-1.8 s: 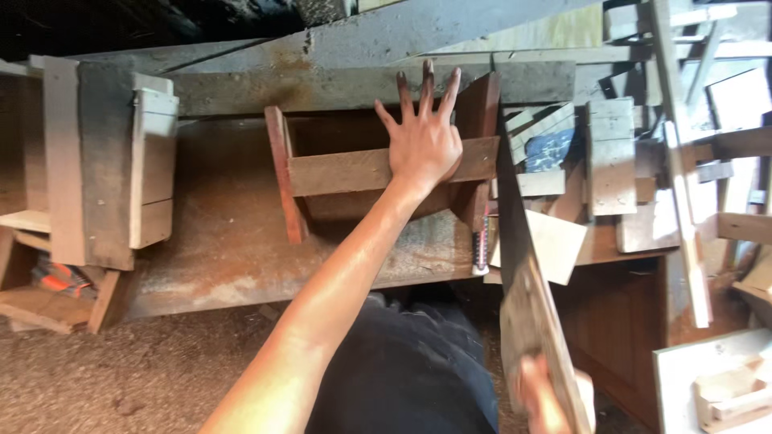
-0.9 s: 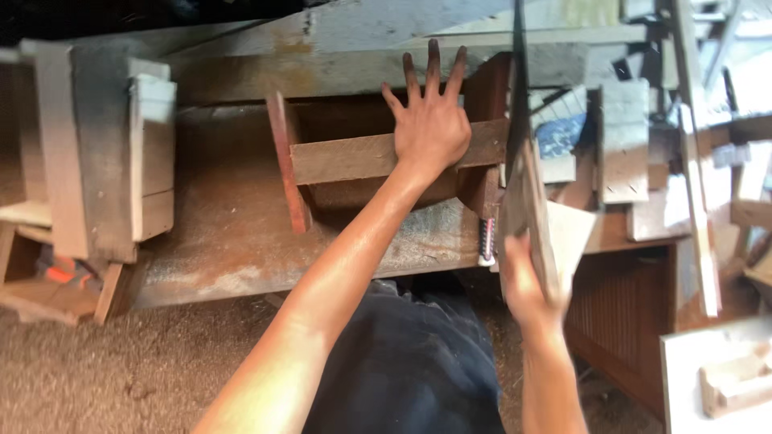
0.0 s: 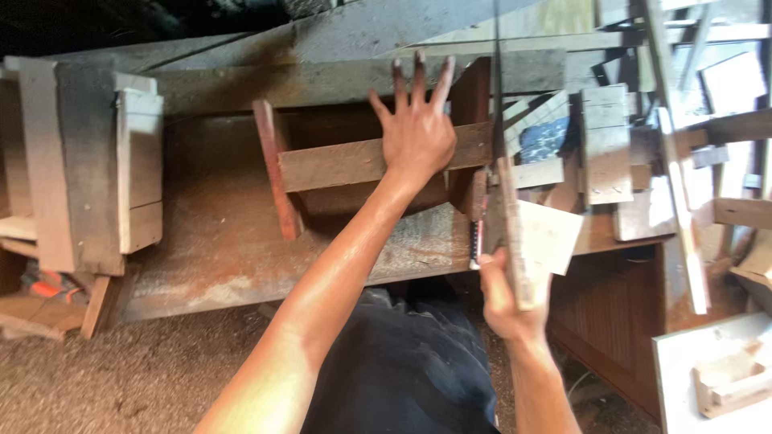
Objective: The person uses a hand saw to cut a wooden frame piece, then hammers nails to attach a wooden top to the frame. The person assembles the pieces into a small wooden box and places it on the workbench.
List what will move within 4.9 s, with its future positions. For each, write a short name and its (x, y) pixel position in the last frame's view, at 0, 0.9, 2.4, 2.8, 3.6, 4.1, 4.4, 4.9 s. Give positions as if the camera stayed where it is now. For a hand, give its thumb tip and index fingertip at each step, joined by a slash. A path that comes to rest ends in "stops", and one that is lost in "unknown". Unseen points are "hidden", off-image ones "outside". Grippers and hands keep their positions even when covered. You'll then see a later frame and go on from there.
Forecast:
hand saw with wooden handle: (501, 151) (508, 182) (518, 220) (515, 203) (511, 128) (523, 179) (517, 143) (509, 117)
wooden box frame: (376, 159) (380, 153) (386, 153) (387, 154) (390, 153) (387, 147) (385, 161) (385, 161)
left hand: (443, 110)/(451, 52) (442, 106)/(455, 50) (447, 111)/(458, 49) (448, 106)/(461, 45) (454, 101)/(467, 41) (448, 95)/(447, 40) (420, 166)/(424, 119) (395, 225)/(403, 204)
right hand: (493, 265)/(500, 277) (506, 289)/(512, 309) (516, 344)/(519, 343) (510, 333)/(514, 341) (510, 230)/(512, 238) (523, 283)/(524, 296) (506, 242)/(508, 242) (447, 197)/(466, 150)

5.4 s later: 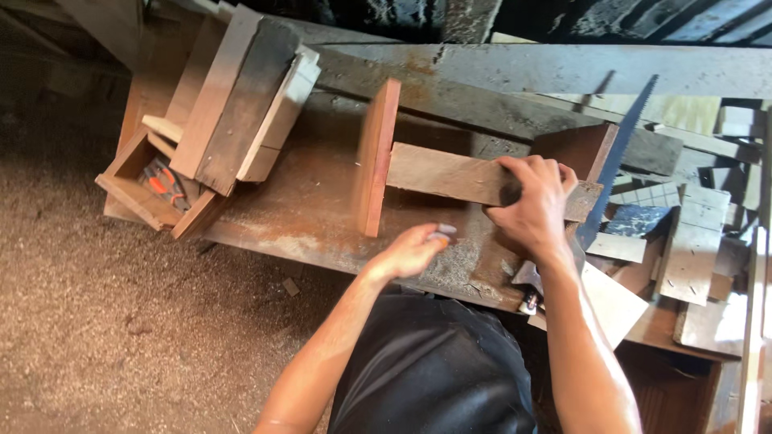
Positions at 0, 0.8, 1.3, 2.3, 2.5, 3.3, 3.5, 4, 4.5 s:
wooden box frame: (470, 181) (434, 124) (434, 118) (443, 152) (444, 159) (462, 171) (453, 154) (449, 151) (493, 166)
left hand: (440, 242)/(448, 233) (427, 216)/(430, 177) (373, 105)/(387, 61) (435, 234)/(455, 205) (473, 258)/(460, 210) (466, 186)/(408, 75) (490, 251)/(451, 137) (428, 211)/(451, 135) (517, 258)/(557, 142)
right hand: (492, 205)/(502, 165) (472, 183)/(491, 146) (452, 180)/(487, 147) (471, 220)/(509, 175) (483, 240)/(521, 179) (474, 225)/(507, 183) (466, 228)/(503, 182) (473, 213)/(508, 167) (529, 180)/(562, 122)

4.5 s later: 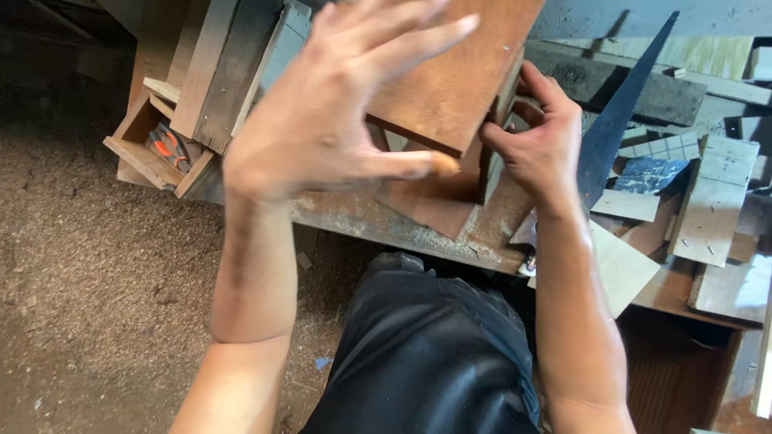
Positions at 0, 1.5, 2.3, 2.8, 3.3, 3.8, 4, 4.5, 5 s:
wooden box frame: (446, 102) (460, 126) (463, 125) (471, 124) (472, 127) (471, 123) (467, 121) (446, 81) (430, 74)
left hand: (436, 165)/(452, 17) outside (354, 13)/outside (342, 8)/outside (340, 8)/outside (352, 31)/outside (352, 2)/outside (370, 79)/(399, 47) (450, 130)/(484, 85)
right hand: (483, 116)/(513, 48) (537, 77)/(539, 62) (538, 81)/(541, 62) (542, 84)/(543, 69) (541, 90)/(546, 70) (538, 96)/(542, 73) (533, 98)/(536, 80) (490, 127)/(533, 72) (469, 136)/(503, 90)

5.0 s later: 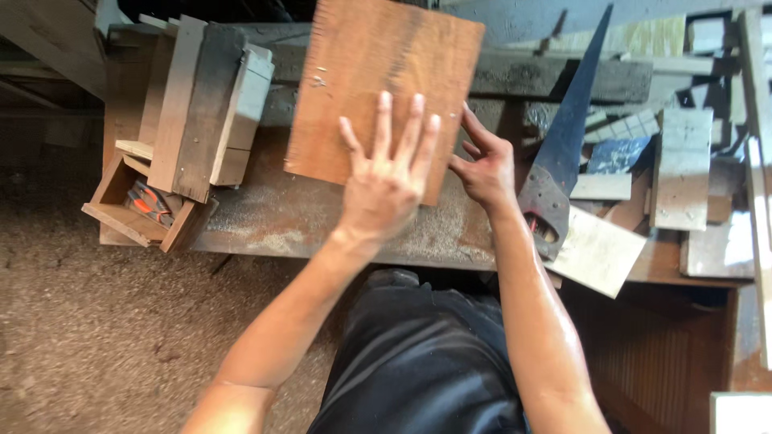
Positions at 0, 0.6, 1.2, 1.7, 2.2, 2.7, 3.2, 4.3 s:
hand saw with wooden handle: (561, 145) (561, 145) (561, 145) (587, 133) (574, 129) stops
wooden box frame: (386, 102) (380, 109) (374, 110) (360, 110) (372, 109) (401, 109) (406, 112) (396, 112)
red claw hammer: (534, 224) (534, 224) (534, 224) (559, 217) (535, 184) (509, 202) (611, 206) (734, 244)
left hand: (415, 155)/(438, 108) (395, 171)/(423, 123) (389, 170)/(392, 91) (376, 158)/(388, 83) (395, 158)/(423, 97) (433, 158)/(448, 104) (432, 161)/(457, 111) (397, 155)/(371, 99)
right hand: (438, 153)/(461, 102) (487, 171)/(518, 126) (513, 258)/(540, 256) (552, 249)/(594, 231) (513, 260)/(505, 240) (522, 230)/(499, 246) (583, 233)/(550, 247) (612, 226)/(621, 221)

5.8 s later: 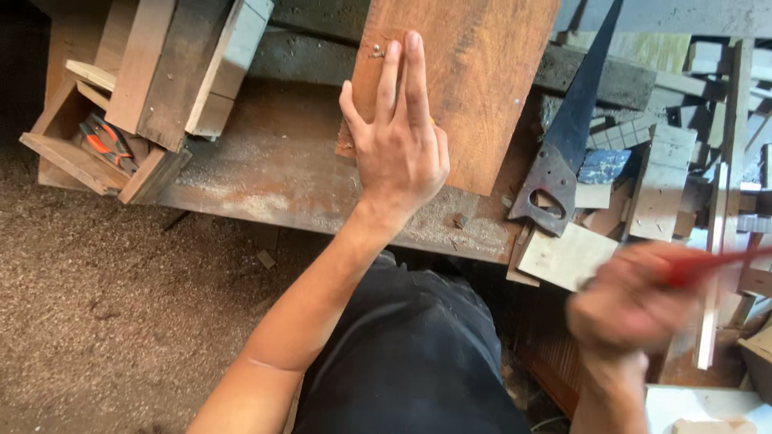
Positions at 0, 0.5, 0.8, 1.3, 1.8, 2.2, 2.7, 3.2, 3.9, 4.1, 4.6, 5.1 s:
wooden box frame: (449, 78) (432, 64) (424, 103) (467, 122) (450, 135) (448, 141) (417, 78) (406, 100) (416, 127) (408, 129) (382, 116) (363, 111)
red claw hammer: (700, 265) (517, 163) (500, 156) stops
left hand: (428, 109)/(413, 44) (446, 96)/(476, 81) (383, 47)/(411, 8) (375, 106)/(365, 69) (344, 110)/(334, 78) (375, 63)/(361, 80) (319, 95)/(312, 71) (302, 81)/(297, 59) (321, 88)/(300, 55) (306, 97)/(298, 69) (288, 145)/(269, 109) (253, 154)/(218, 112)
right hand: (640, 242)/(639, 238) (499, 179)/(500, 182) (499, 195)/(504, 188) (556, 191)/(545, 171) (543, 185)/(555, 152) (541, 154)/(543, 139) (489, 150)/(526, 113) (489, 175)/(512, 155) (498, 143)/(535, 125) (494, 155)/(518, 147) (463, 178)/(492, 168) (463, 200)/(505, 155)

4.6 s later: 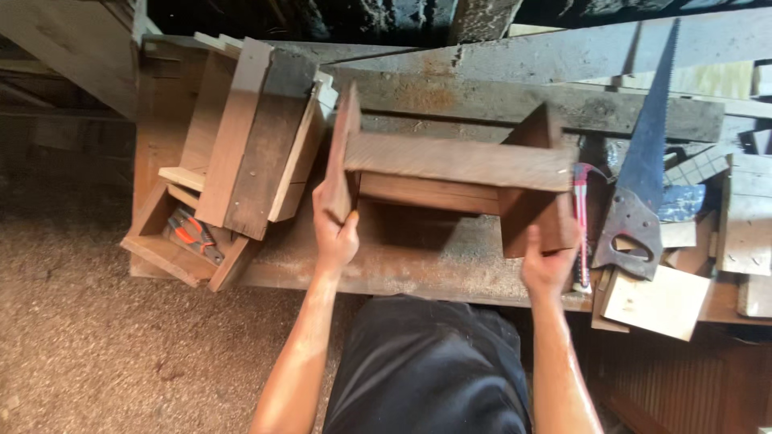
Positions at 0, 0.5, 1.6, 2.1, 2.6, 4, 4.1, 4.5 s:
wooden box frame: (449, 175) (442, 183) (437, 187) (434, 143) (494, 134) (568, 140) (566, 142) (519, 131)
left hand: (355, 211)/(337, 178) (336, 233)/(305, 200) (386, 167)/(401, 161) (477, 191)/(467, 182) (519, 210)/(509, 187) (416, 240)/(431, 232) (419, 240)/(433, 233) (421, 236)/(435, 229)
right hand: (532, 227)/(561, 214) (545, 258)/(583, 209) (471, 209)/(478, 175) (450, 208)/(493, 195) (536, 201)/(565, 176) (563, 181)/(564, 172) (562, 182)/(561, 172) (536, 168)/(549, 150)

